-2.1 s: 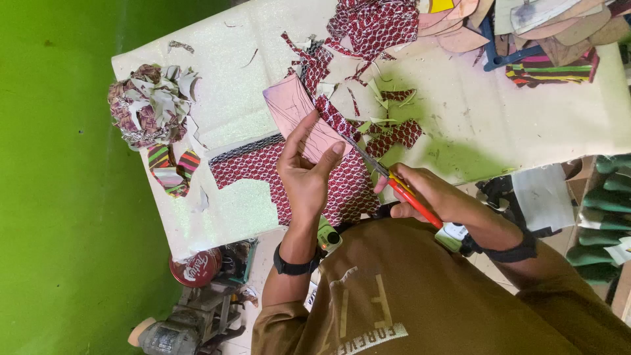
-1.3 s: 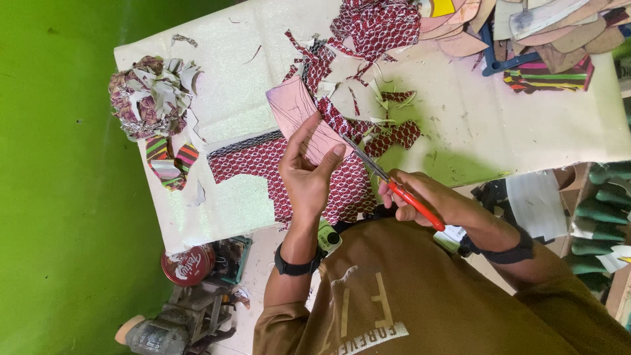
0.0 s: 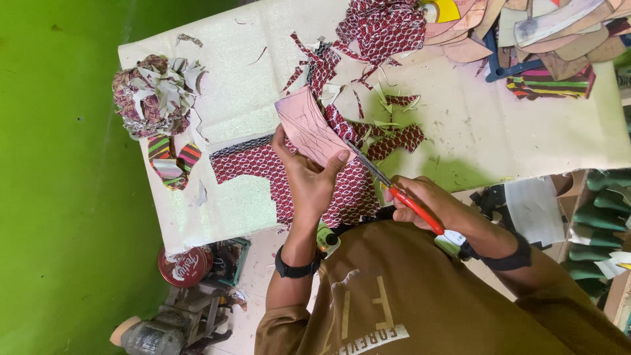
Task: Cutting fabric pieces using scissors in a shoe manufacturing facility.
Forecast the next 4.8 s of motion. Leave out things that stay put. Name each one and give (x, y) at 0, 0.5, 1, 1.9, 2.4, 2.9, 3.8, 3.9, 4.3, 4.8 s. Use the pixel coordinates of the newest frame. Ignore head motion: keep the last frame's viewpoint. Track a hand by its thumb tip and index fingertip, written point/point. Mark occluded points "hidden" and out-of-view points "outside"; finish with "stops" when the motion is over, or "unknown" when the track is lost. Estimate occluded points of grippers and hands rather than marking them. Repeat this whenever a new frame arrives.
red and yellow handled scissors: (390, 186) (390, 188) (383, 190) (376, 189) (376, 188) (377, 190) (376, 192) (377, 191) (388, 195) (411, 145)
pink pattern template: (313, 129) (315, 132) (314, 131) (315, 138) (315, 139) (316, 142) (322, 148) (322, 147) (308, 145) (334, 138)
small red patterned fabric piece: (337, 124) (339, 126) (339, 128) (337, 131) (336, 131) (336, 135) (332, 135) (331, 135) (329, 135) hidden
left hand: (343, 152)/(284, 123) (342, 153)/(300, 132) (342, 156)/(307, 136) (342, 162)/(307, 138) (345, 162)/(309, 137) (344, 164)/(310, 141) (349, 169)/(318, 142) (349, 170)/(317, 144) (337, 165)/(304, 140) (366, 156)/(327, 131)
right hand: (388, 212)/(391, 200) (392, 219)/(392, 200) (395, 224)/(379, 204) (384, 224)/(376, 201) (382, 223)/(376, 203) (376, 219)/(377, 207) (392, 229)/(375, 208) (380, 223)/(377, 208) (405, 234)/(388, 209) (393, 175)/(394, 159)

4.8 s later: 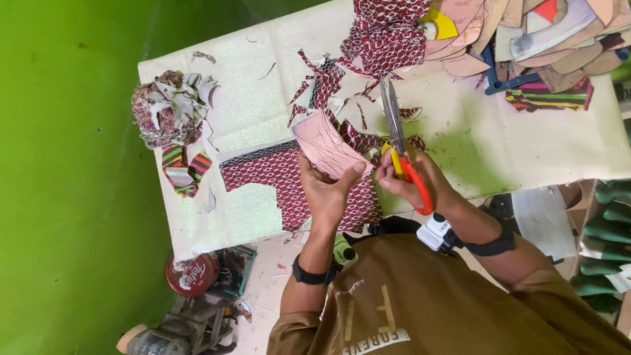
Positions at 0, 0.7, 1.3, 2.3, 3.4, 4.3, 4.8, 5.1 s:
red and yellow handled scissors: (402, 155) (411, 140) (392, 142) (400, 173) (358, 187) (323, 219) (293, 228) (290, 233)
pink pattern template: (329, 146) (351, 148) (340, 151) (316, 140) (305, 160) (275, 187) (258, 196) (252, 202)
small red patterned fabric piece: hidden hidden hidden (329, 122) (322, 155) (291, 181) hidden hidden
left hand: (358, 163)/(323, 139) (378, 165)/(338, 146) (350, 157)/(352, 154) (318, 142)/(315, 136) (306, 161)/(303, 153) (276, 186)/(271, 170) (259, 194)/(255, 180) (254, 199)/(251, 185)
right hand: (384, 183)/(386, 168) (386, 167)/(399, 154) (373, 170)/(383, 159) (406, 202)/(384, 184) (369, 211)/(348, 198) (317, 247)/(329, 238) (283, 258)/(300, 241) (283, 266)/(300, 247)

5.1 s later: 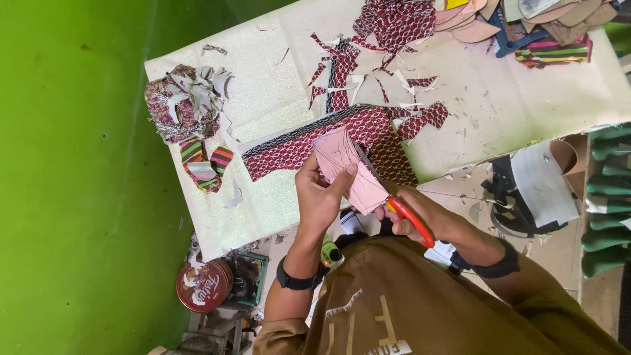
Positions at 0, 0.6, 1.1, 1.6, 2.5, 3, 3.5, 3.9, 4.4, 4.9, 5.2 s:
red and yellow handled scissors: (390, 200) (383, 194) (379, 190) (377, 189) (374, 181) (378, 151) (379, 146) (375, 150) (398, 141) (373, 156) (373, 156)
pink pattern template: (349, 171) (332, 167) (326, 160) (322, 157) (323, 155) (328, 157) (323, 145) (334, 134) (386, 128) (439, 139) (434, 145)
small red patterned fabric piece: hidden hidden hidden hidden (352, 182) (351, 175) (308, 147) (311, 131) (362, 120) (419, 129) (439, 110)
left hand: (352, 167)/(346, 153) (337, 164)/(331, 152) (330, 158)/(325, 147) (328, 154)/(323, 144) (329, 151)/(325, 141) (332, 155)/(328, 141) (330, 146)/(323, 131) (342, 138)/(328, 121) (389, 133)/(371, 134) (442, 145)/(426, 131) (436, 148)/(426, 132)
right hand: (400, 230)/(394, 216) (380, 221)/(368, 204) (370, 207)/(361, 201) (365, 204)/(347, 186) (364, 201)/(337, 163) (373, 180)/(354, 150) (368, 153)/(379, 145) (380, 159)/(380, 140) (401, 145)/(395, 128) (438, 112)/(429, 113) (460, 91)/(456, 90)

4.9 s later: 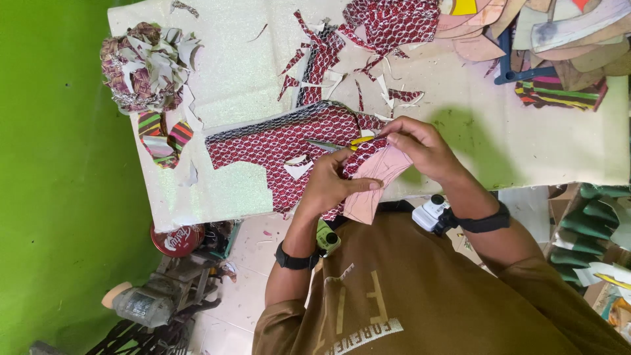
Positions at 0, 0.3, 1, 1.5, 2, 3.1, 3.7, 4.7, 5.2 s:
pink pattern template: (375, 179) (376, 177) (332, 172) (332, 172) (332, 172) (332, 172) (341, 157) (274, 185) (277, 194)
small red patterned fabric piece: (365, 158) (391, 138) (403, 147) (344, 158) (304, 164) (285, 206) (247, 195) (257, 190) (263, 198)
left hand: (378, 186)/(369, 163) (379, 180)/(375, 158) (369, 159)/(371, 148) (299, 161)/(309, 167) (267, 173)/(273, 173) (276, 214)/(283, 206) (235, 198)/(242, 194) (258, 192)/(259, 168) (259, 211)/(261, 170)
right hand: (391, 140)/(382, 138) (417, 122)/(414, 118) (440, 137)/(432, 131) (380, 154)/(376, 147) (338, 158)/(334, 154) (300, 193)/(293, 187) (353, 167)/(354, 169) (283, 201)/(284, 197) (285, 202)/(288, 199)

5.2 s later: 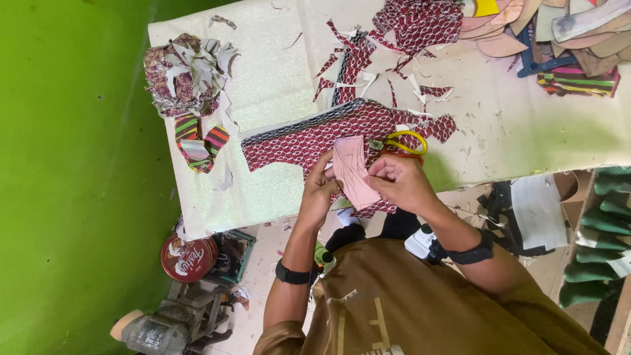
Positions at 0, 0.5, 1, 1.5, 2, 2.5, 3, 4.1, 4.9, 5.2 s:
pink pattern template: (354, 173) (353, 170) (365, 177) (365, 182) (366, 183) (366, 185) (363, 185) (355, 184) (364, 184) (374, 188)
small red patterned fabric piece: (343, 176) (350, 172) hidden hidden hidden hidden hidden hidden (362, 184) (369, 188)
left hand: (339, 189)/(340, 148) (343, 157)/(343, 153) (357, 164)/(363, 154) (361, 167)/(363, 152) (364, 169)/(366, 155) (370, 173)/(368, 156) (364, 169)/(366, 157) (353, 159)/(353, 169) (359, 161)/(361, 167) (373, 162)/(374, 164)
right hand: (367, 178)/(370, 176) (363, 181)/(368, 180) (377, 158)/(381, 140) (377, 161)/(382, 149) (382, 158)/(385, 154) (382, 157)/(384, 156) (377, 156)/(381, 154) (364, 156)/(370, 152) (374, 156)/(373, 155) (381, 157)/(381, 157)

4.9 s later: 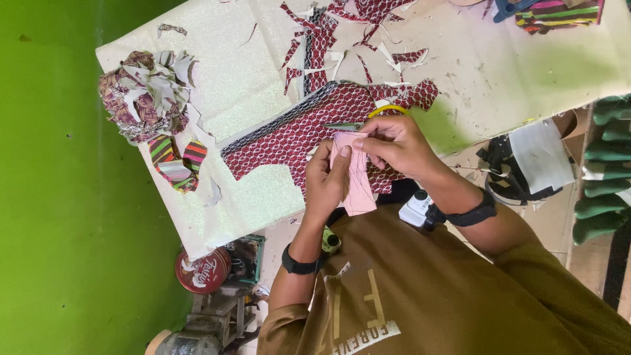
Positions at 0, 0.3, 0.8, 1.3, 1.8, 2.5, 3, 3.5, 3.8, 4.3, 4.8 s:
red and yellow handled scissors: (366, 125) (366, 125) (376, 127) (380, 123) (389, 125) (382, 205) (380, 219) (403, 213) (441, 201) (467, 191) (492, 183)
pink pattern template: (355, 173) (366, 174) (363, 157) (358, 166) (314, 184) (331, 194) (336, 201) (357, 195) (405, 183) (448, 167) (468, 162)
left hand: (345, 149)/(349, 155) (359, 147)/(361, 149) (345, 138)/(351, 146) (336, 152)/(340, 156) (290, 171)/(295, 173) (312, 180)/(317, 182) (318, 190)/(322, 188) (337, 180)/(339, 182) (384, 164)/(380, 171) (425, 149)/(421, 167) (443, 144)/(437, 165)
right hand: (359, 142)/(357, 140) (367, 140)/(367, 139) (402, 135)/(400, 118) (405, 139)/(398, 115) (403, 149)/(396, 142) (394, 243)/(367, 199) (386, 255)/(358, 202) (418, 251)/(376, 200) (468, 238)/(424, 212) (497, 224)/(471, 212) (526, 221)/(478, 202)

